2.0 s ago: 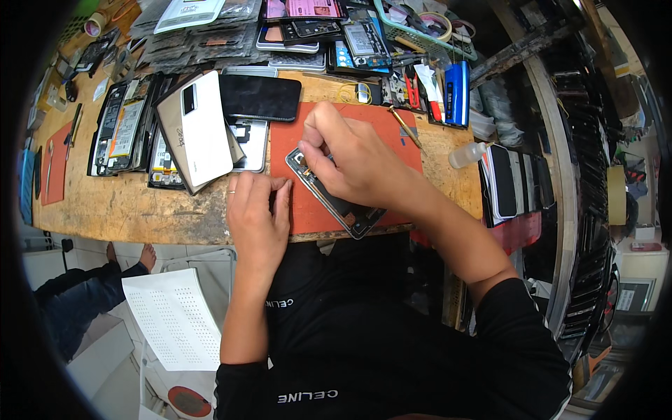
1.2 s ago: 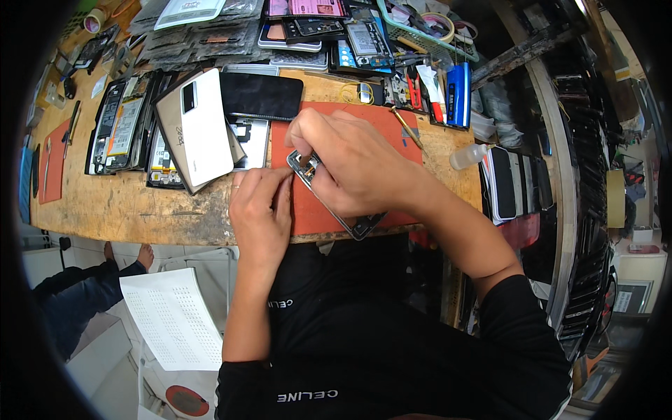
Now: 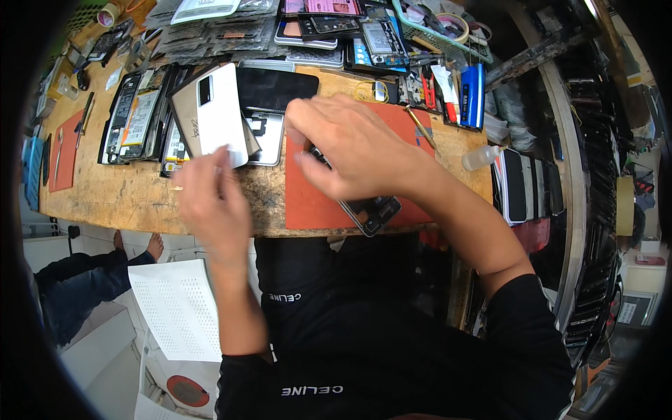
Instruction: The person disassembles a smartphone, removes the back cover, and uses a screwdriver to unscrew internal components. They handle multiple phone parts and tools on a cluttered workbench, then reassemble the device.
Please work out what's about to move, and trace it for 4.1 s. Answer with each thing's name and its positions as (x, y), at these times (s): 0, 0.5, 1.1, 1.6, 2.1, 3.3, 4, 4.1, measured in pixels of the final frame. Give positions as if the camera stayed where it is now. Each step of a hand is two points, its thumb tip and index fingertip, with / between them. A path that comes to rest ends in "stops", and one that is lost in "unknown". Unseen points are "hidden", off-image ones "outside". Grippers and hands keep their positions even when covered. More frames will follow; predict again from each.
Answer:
left hand: (227, 160)/(226, 150) (267, 165)/(266, 153) (296, 163)/(292, 158) (296, 167)/(292, 162) (298, 169)/(296, 162) (296, 167)/(295, 148) (300, 170)/(297, 156) (300, 171)/(298, 157)
right hand: (317, 144)/(305, 135) (324, 144)/(313, 123) (319, 142)/(326, 125) (313, 152)/(321, 139) (322, 168)/(317, 150) (327, 139)/(326, 125) (341, 154)/(321, 132) (339, 152)/(318, 131)

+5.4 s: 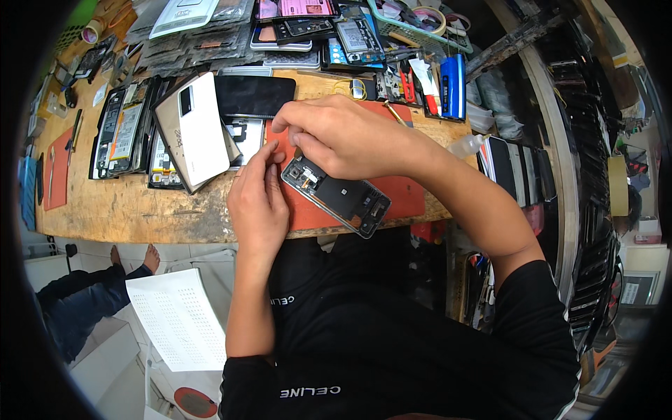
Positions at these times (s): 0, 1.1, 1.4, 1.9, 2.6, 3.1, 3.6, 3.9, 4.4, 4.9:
small brass screwdriver: (297, 152) hidden hidden (295, 153) (314, 138) (313, 141) (312, 144) (317, 141) (324, 137) (324, 138)
left hand: (272, 167)/(274, 144) (274, 168)/(268, 140) (275, 167)/(273, 142) (277, 166)/(272, 141) (271, 169)/(268, 160) (184, 140)/(177, 130) (291, 153)/(288, 127) (297, 157)/(294, 137) (296, 156)/(291, 153) (296, 157)/(293, 155)
right hand: (301, 139)/(288, 131) (294, 159)/(282, 150) (313, 157)/(289, 144) (298, 146)/(279, 137) (322, 125)/(304, 118) (320, 137)/(310, 129) (326, 139)/(309, 130) (313, 134)/(294, 127) (330, 122)/(311, 116) (328, 140)/(312, 134)

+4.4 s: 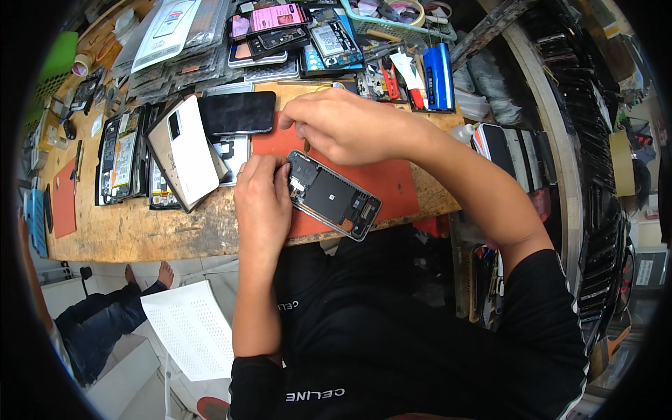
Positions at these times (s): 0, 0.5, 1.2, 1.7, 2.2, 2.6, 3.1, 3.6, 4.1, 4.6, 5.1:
opened smartphone: (330, 195) (330, 196) (329, 195) (329, 196) (327, 197) (327, 197) (327, 198) (322, 197) (318, 199) (313, 203) (314, 204)
left hand: (284, 166)/(279, 163) (284, 167)/(281, 165) (287, 167)/(281, 164) (293, 164)/(285, 158) (177, 165)/(175, 151) (259, 163)/(257, 151) (282, 172)/(279, 161) (278, 161)/(271, 158) (221, 176)/(219, 167) (281, 201)/(272, 167) (289, 196)/(282, 156)
right hand: (310, 130)/(292, 127) (310, 149)/(294, 144) (329, 144)/(298, 133) (299, 136)/(285, 128) (302, 126)/(284, 124) (308, 143)/(285, 136) (303, 146)/(288, 137) (297, 143)/(275, 130) (317, 89)/(298, 67) (311, 146)/(309, 133) (313, 149)/(309, 138)

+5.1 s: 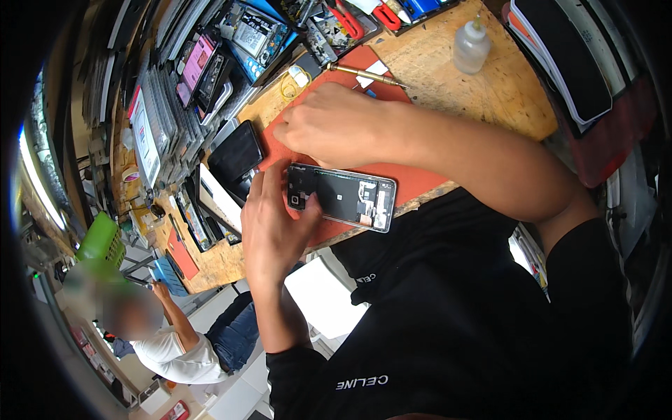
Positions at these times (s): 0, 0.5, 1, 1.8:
black inner cover plate with charging coil: (334, 194) (334, 194) (334, 194) (290, 200)
left hand: (313, 200)/(288, 168) (354, 226)/(336, 207) (350, 223)/(346, 224) (311, 214)/(257, 185)
right hand: (316, 141)/(306, 134) (318, 144)/(310, 137) (312, 141)/(302, 134) (300, 182)/(291, 177)

